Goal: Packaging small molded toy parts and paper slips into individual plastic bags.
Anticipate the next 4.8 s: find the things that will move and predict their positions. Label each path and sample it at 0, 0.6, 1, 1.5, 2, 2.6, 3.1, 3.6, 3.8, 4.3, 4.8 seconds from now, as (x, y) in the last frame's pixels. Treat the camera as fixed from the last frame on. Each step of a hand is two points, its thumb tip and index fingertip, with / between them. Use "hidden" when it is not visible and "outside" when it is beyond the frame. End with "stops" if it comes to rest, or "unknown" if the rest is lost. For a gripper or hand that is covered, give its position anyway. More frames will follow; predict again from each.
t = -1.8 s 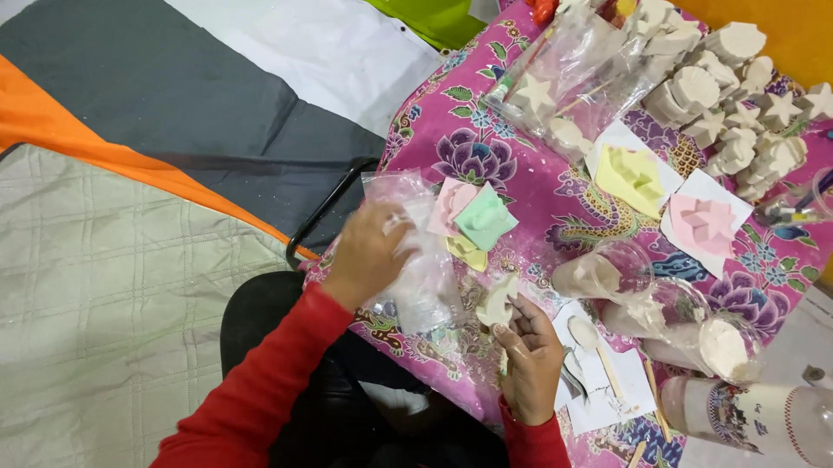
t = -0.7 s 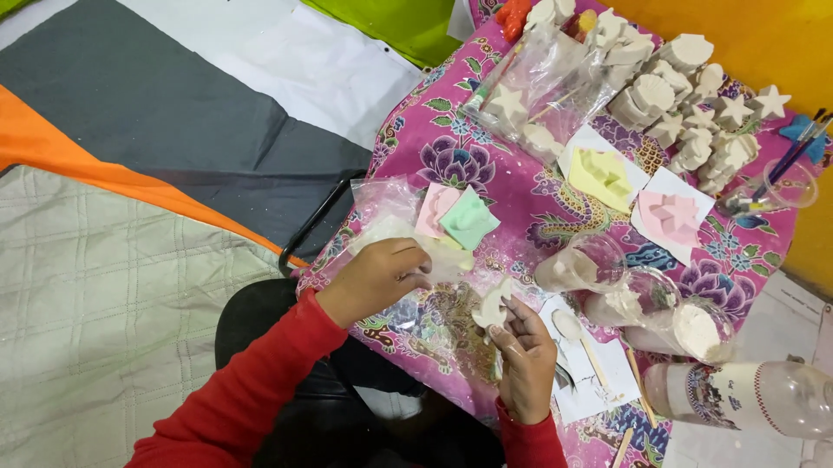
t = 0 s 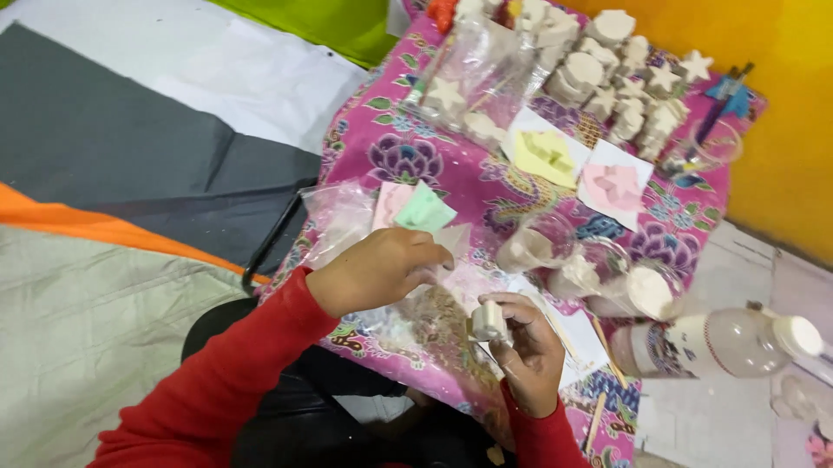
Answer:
small white molded toy pieces: (488, 321) (485, 370) (525, 349) (561, 328) (539, 333) (524, 290) (514, 286) (502, 280) (499, 286) (490, 312) (482, 324)
clear plastic bag: (440, 264) (477, 311) (482, 324) (492, 340) (498, 348) (482, 327) (483, 331) (481, 337) (478, 342) (459, 368) (435, 384)
left hand: (425, 279)/(444, 266) (455, 310)/(460, 313) (447, 284)/(466, 286) (470, 301)/(480, 298) (480, 305)/(495, 305) (508, 272)/(500, 257) (504, 297)/(501, 264) (490, 292)/(500, 256) (489, 296)/(499, 259) (477, 325)/(495, 297) (474, 318)/(489, 306)
right hand: (489, 346)/(494, 313) (517, 393)/(489, 361) (543, 365)/(527, 334) (580, 351)/(585, 322) (535, 347)/(517, 325) (532, 304)/(537, 279) (523, 299)/(540, 286) (540, 314)/(536, 297) (522, 320)/(519, 304) (515, 321)/(511, 321) (507, 325)/(516, 329)

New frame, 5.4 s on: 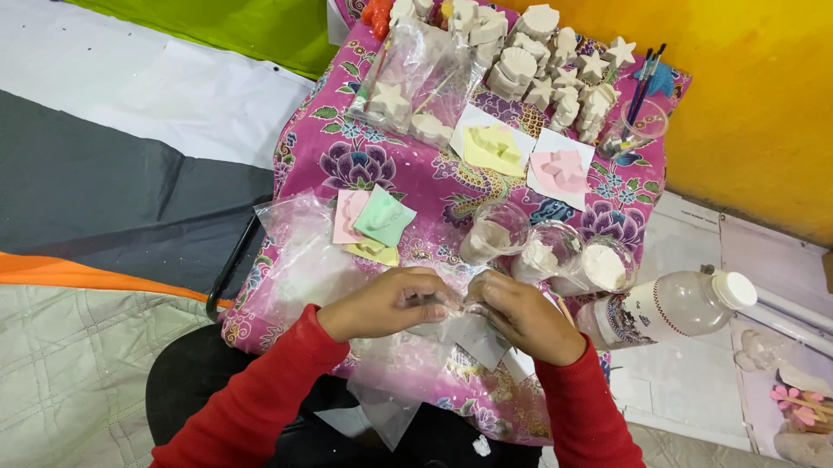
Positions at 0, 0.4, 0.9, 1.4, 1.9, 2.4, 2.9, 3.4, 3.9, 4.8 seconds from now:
small white molded toy pieces: hidden hidden hidden (433, 290) (441, 291) (450, 293) (441, 292) (444, 301) (436, 296) (428, 291)
clear plastic bag: (407, 364) (426, 326) (443, 324) (474, 282) (466, 290) (471, 293) (460, 293) (466, 301) (464, 303) (456, 288)
left hand: (445, 318)/(453, 306) (447, 293)/(440, 301) (487, 290)/(478, 290) (437, 309)/(423, 267) (432, 314)/(420, 285) (434, 319)/(430, 281) (431, 326)/(392, 332) (439, 336)/(418, 321) (434, 322)/(435, 296) (419, 307)/(419, 294)
right hand: (474, 306)/(479, 308) (471, 294)/(464, 300) (422, 342)/(438, 317) (473, 291)/(482, 288) (463, 311)/(475, 307) (471, 300)/(464, 312) (459, 307)/(455, 308) (471, 308)/(479, 310) (461, 307)/(469, 311) (449, 325)/(459, 302)

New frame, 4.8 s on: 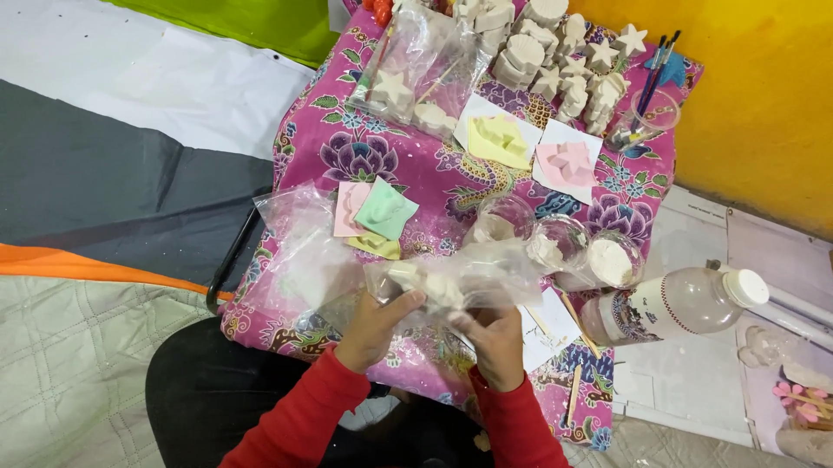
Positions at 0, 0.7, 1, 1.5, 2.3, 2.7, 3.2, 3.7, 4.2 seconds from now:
small white molded toy pieces: (429, 283) (481, 243) (486, 195) (455, 214) (449, 242) (465, 259) (466, 266) (460, 274) (455, 262)
clear plastic bag: (458, 281) (509, 248) (506, 201) (486, 223) (482, 245) (489, 264) (491, 269) (480, 277) (479, 270)
left hand: (420, 299)/(421, 286) (485, 278)/(477, 232) (478, 222)/(472, 194) (444, 225)/(457, 198) (461, 272)/(468, 223) (463, 295)/(464, 278) (449, 302)/(428, 295) (450, 311)/(409, 292) (431, 279)/(428, 265)
right hand: (451, 319)/(462, 295) (509, 259)/(520, 258) (510, 209)/(518, 209) (506, 234)/(505, 226) (474, 274)/(496, 256) (480, 289)/(499, 273) (497, 282)/(486, 292) (479, 291)/(480, 286) (473, 287)/(475, 290)

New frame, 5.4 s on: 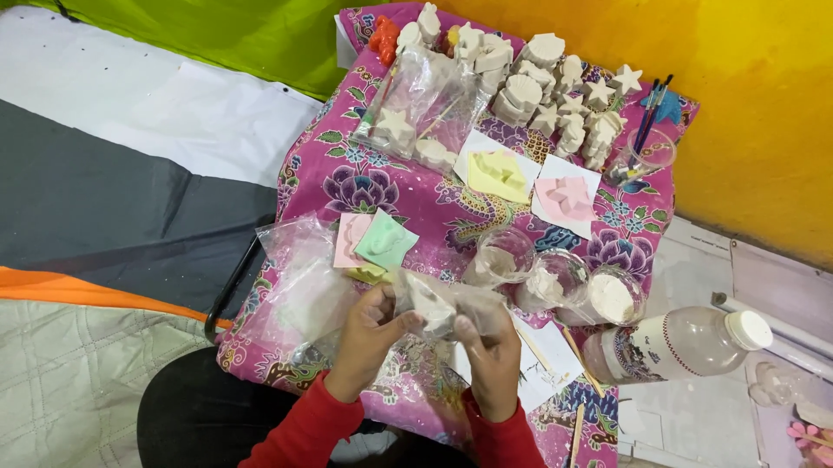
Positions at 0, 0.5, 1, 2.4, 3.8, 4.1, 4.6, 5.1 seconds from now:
small white molded toy pieces: (433, 308) (440, 313) (447, 304) (399, 335) (441, 323) (428, 330) (430, 321) (446, 324)
clear plastic bag: (450, 308) (462, 317) (464, 314) (441, 343) (452, 336) (446, 343) (453, 341) (467, 318)
left hand: (419, 319)/(415, 301) (428, 331)/(418, 326) (417, 324)/(404, 331) (388, 346)/(394, 322) (411, 345)/(404, 323) (418, 359)/(415, 363) (425, 350)/(428, 335) (425, 339)/(425, 323)
right hand: (460, 321)/(455, 305) (464, 325)/(467, 323) (461, 326)/(472, 318) (494, 362)/(459, 365) (450, 360)/(459, 335) (444, 357)/(443, 333) (456, 351)/(458, 332) (482, 318)/(476, 309)

